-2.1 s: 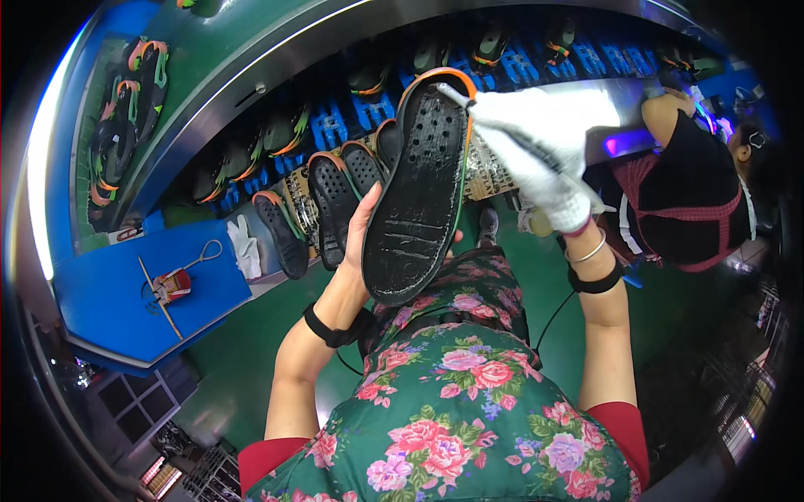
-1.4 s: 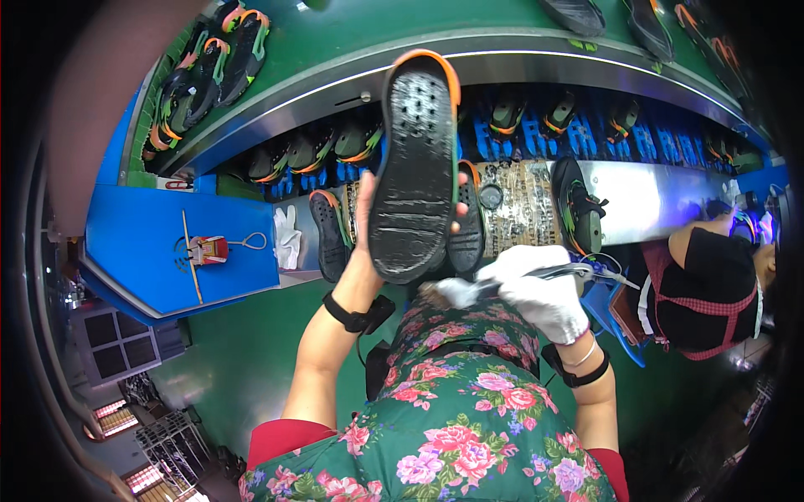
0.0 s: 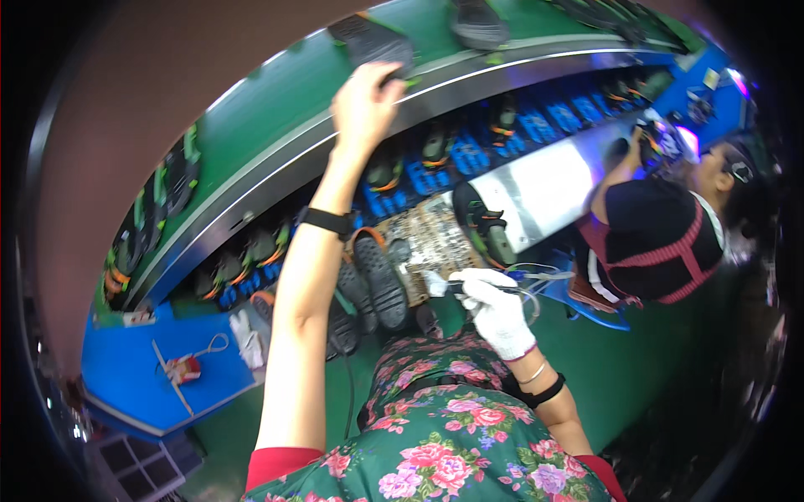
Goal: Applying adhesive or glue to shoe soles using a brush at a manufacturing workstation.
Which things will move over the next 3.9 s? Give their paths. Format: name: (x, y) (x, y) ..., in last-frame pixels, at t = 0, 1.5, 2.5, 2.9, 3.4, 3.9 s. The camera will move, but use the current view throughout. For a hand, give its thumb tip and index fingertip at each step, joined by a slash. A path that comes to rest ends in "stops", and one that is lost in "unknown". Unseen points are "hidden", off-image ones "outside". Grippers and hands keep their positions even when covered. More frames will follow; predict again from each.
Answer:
glue brush with feed tube: (475, 287) (396, 298) (380, 304) (383, 304) (372, 326) (388, 310)
black sole with orange heel rim: (373, 44) (367, 312) (365, 299) (362, 296) (357, 286) (353, 287)
left hand: (402, 85)/(391, 56) (309, 295)/(373, 276) (314, 307)/(357, 265) (316, 301)/(364, 265) (313, 312)/(348, 269) (308, 288)/(366, 263)
right hand: (470, 286)/(459, 276) (386, 304)/(382, 283) (360, 307)/(350, 292) (359, 330)/(344, 314) (362, 330)/(350, 316) (384, 323)/(372, 309)

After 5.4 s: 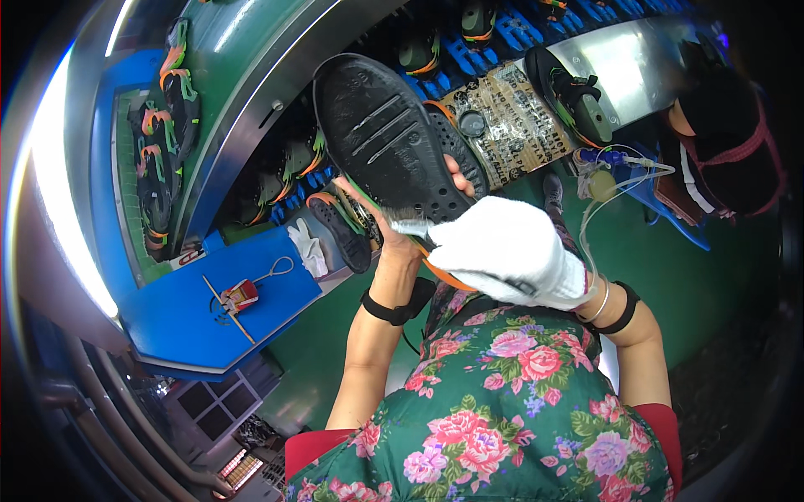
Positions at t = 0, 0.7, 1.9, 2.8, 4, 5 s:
glue brush with feed tube: (465, 251) (480, 246) (506, 241) (511, 242) (523, 226) (500, 266)
black sole with orange heel rim: (396, 169) (374, 160) (368, 137) (387, 132) (381, 129) (397, 131)
left hand: (331, 185)/(440, 154) (296, 191)/(411, 137) (282, 176)/(399, 103) (294, 163)/(420, 107) (299, 148)/(422, 113) (337, 142)/(452, 137)
right hand: (457, 260)/(440, 249) (469, 257)/(462, 244) (486, 248)/(483, 237) (494, 252)/(492, 242) (513, 242)/(511, 228) (495, 285)/(486, 276)

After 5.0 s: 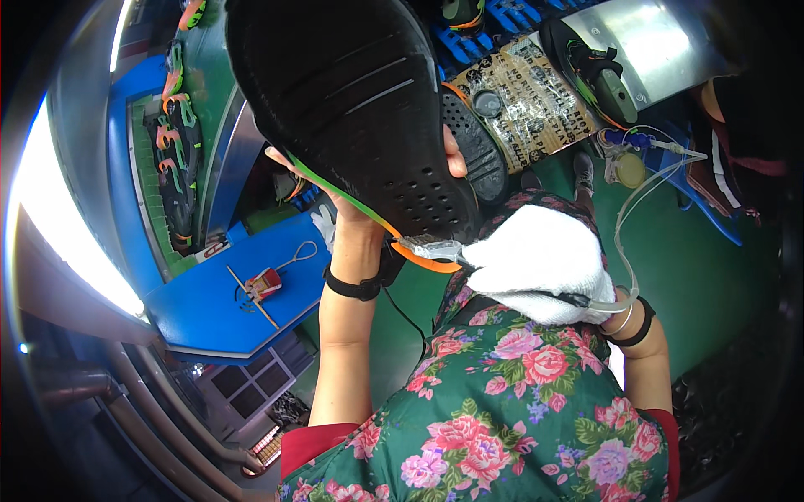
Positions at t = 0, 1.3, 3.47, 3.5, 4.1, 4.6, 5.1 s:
glue brush with feed tube: (496, 270) (544, 211) (542, 189) (542, 190) (552, 202) (489, 221) (476, 269)
black sole with orange heel rim: (371, 132) (463, 113) (454, 77) (453, 80) (462, 81) (383, 123) (374, 118)
left hand: (306, 152)/(437, 130) (384, 50)/(485, 70) (242, 73)/(243, 44) (236, 56)/(227, 40) (260, 123)/(241, 106) (309, 133)/(412, 79) (280, 152)/(403, 83)
right hand: (492, 288)/(476, 283) (543, 228)/(541, 211) (533, 185)/(504, 159) (532, 188)/(504, 163) (543, 204)/(516, 174) (476, 222)/(456, 193) (469, 283)/(451, 266)

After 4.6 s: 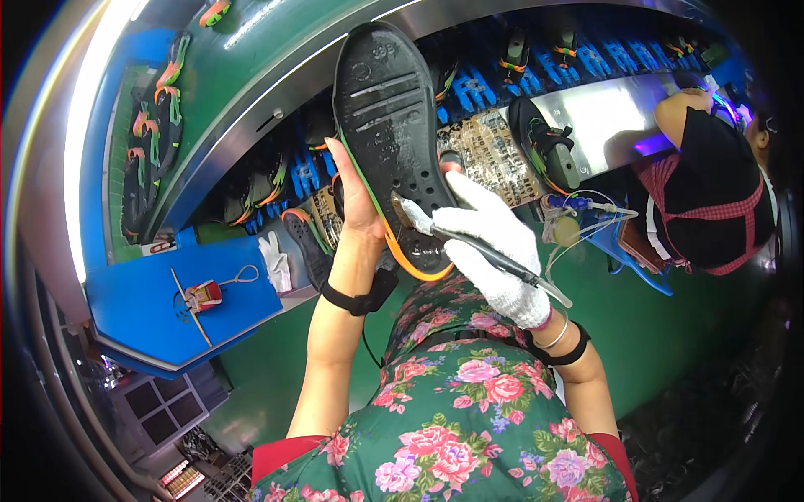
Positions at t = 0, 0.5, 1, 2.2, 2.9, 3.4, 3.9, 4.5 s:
glue brush with feed tube: (471, 243) (458, 282) (447, 263) (484, 224) (423, 213) (411, 203) (414, 245) (412, 258)
black sole with orange heel rim: (393, 151) (387, 144) (413, 161) (427, 199) (397, 207) (400, 209) (383, 183) (346, 167)
left hand: (316, 144)/(418, 123) (293, 149)/(416, 123) (328, 133)/(429, 139) (429, 214)/(453, 204) (345, 222)/(418, 185) (360, 228)/(424, 196) (340, 205)/(412, 156) (304, 193)/(390, 134)
right hand: (459, 244)/(448, 218) (447, 296)/(437, 278) (442, 281)/(430, 267) (461, 231)/(453, 216) (416, 229)/(396, 213) (422, 234)/(391, 204) (412, 255)/(392, 237) (407, 274)/(379, 260)

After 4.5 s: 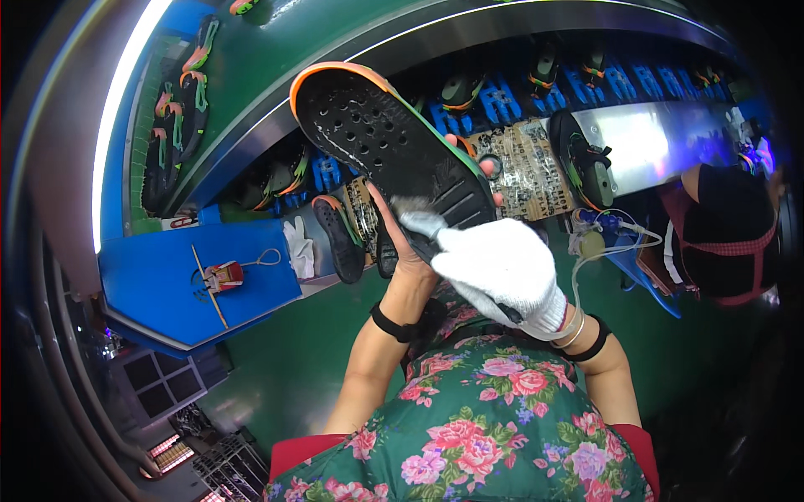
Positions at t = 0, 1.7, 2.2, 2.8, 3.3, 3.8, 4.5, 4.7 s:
glue brush with feed tube: (465, 257) (465, 307) (473, 307) (491, 245) (471, 267) (502, 203) (550, 207) (558, 209)
black sole with orange heel rim: (404, 161) (436, 171) (453, 183) (438, 177) (392, 176) (234, 95) (223, 78) (223, 78)
left hand: (358, 181)/(450, 134) (373, 173)/(453, 159) (401, 180)/(444, 178) (393, 175)/(450, 168) (355, 189)/(424, 167) (221, 126)/(267, 79) (442, 9)/outside (418, 5)/outside
right hand: (456, 272)/(436, 257) (463, 324)/(444, 308) (474, 316)/(452, 311) (480, 262)/(475, 250) (461, 275)/(450, 259) (502, 214)/(496, 196) (550, 211)/(544, 193) (555, 213)/(548, 194)

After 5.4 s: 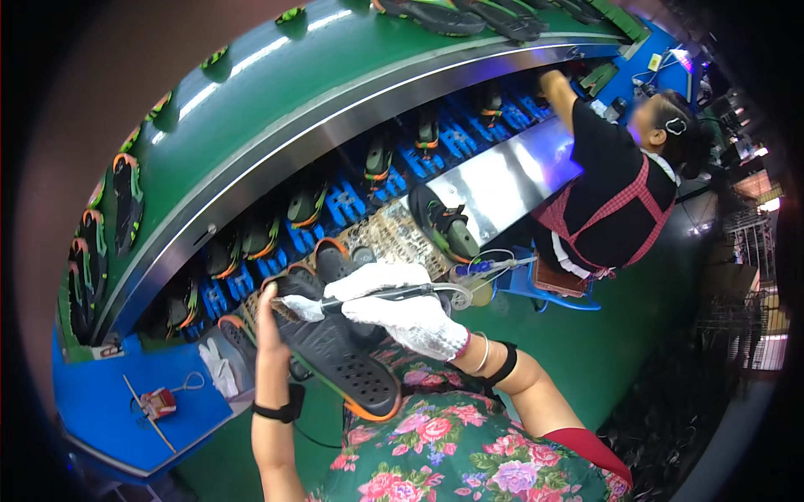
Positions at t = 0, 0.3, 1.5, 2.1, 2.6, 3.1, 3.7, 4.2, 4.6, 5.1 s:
glue brush with feed tube: (358, 299) (368, 294) (348, 306) (351, 329) (362, 320) (361, 344) (375, 336) (376, 339) (382, 340) (375, 357)
black sole with orange heel rim: (333, 351) (353, 336) (331, 299) (326, 294) (309, 289) (286, 280) (280, 271) (277, 260) stops
left hand: (267, 284)/(288, 282) (298, 325)/(376, 311) (286, 317)/(332, 282) (280, 306)/(335, 271) (261, 302)/(342, 272) (241, 305)/(314, 250) (224, 305)/(303, 246) (221, 291)/(311, 256) (220, 280)/(316, 255) (214, 287)/(305, 232)
right hand: (350, 313)/(339, 294) (361, 305)/(353, 289) (358, 312)/(342, 294) (350, 348)/(329, 338) (364, 345)/(343, 336) (366, 359)/(353, 352) (371, 350)/(361, 337) (374, 351)/(366, 340) (380, 348)/(370, 337) (375, 372)/(359, 363)

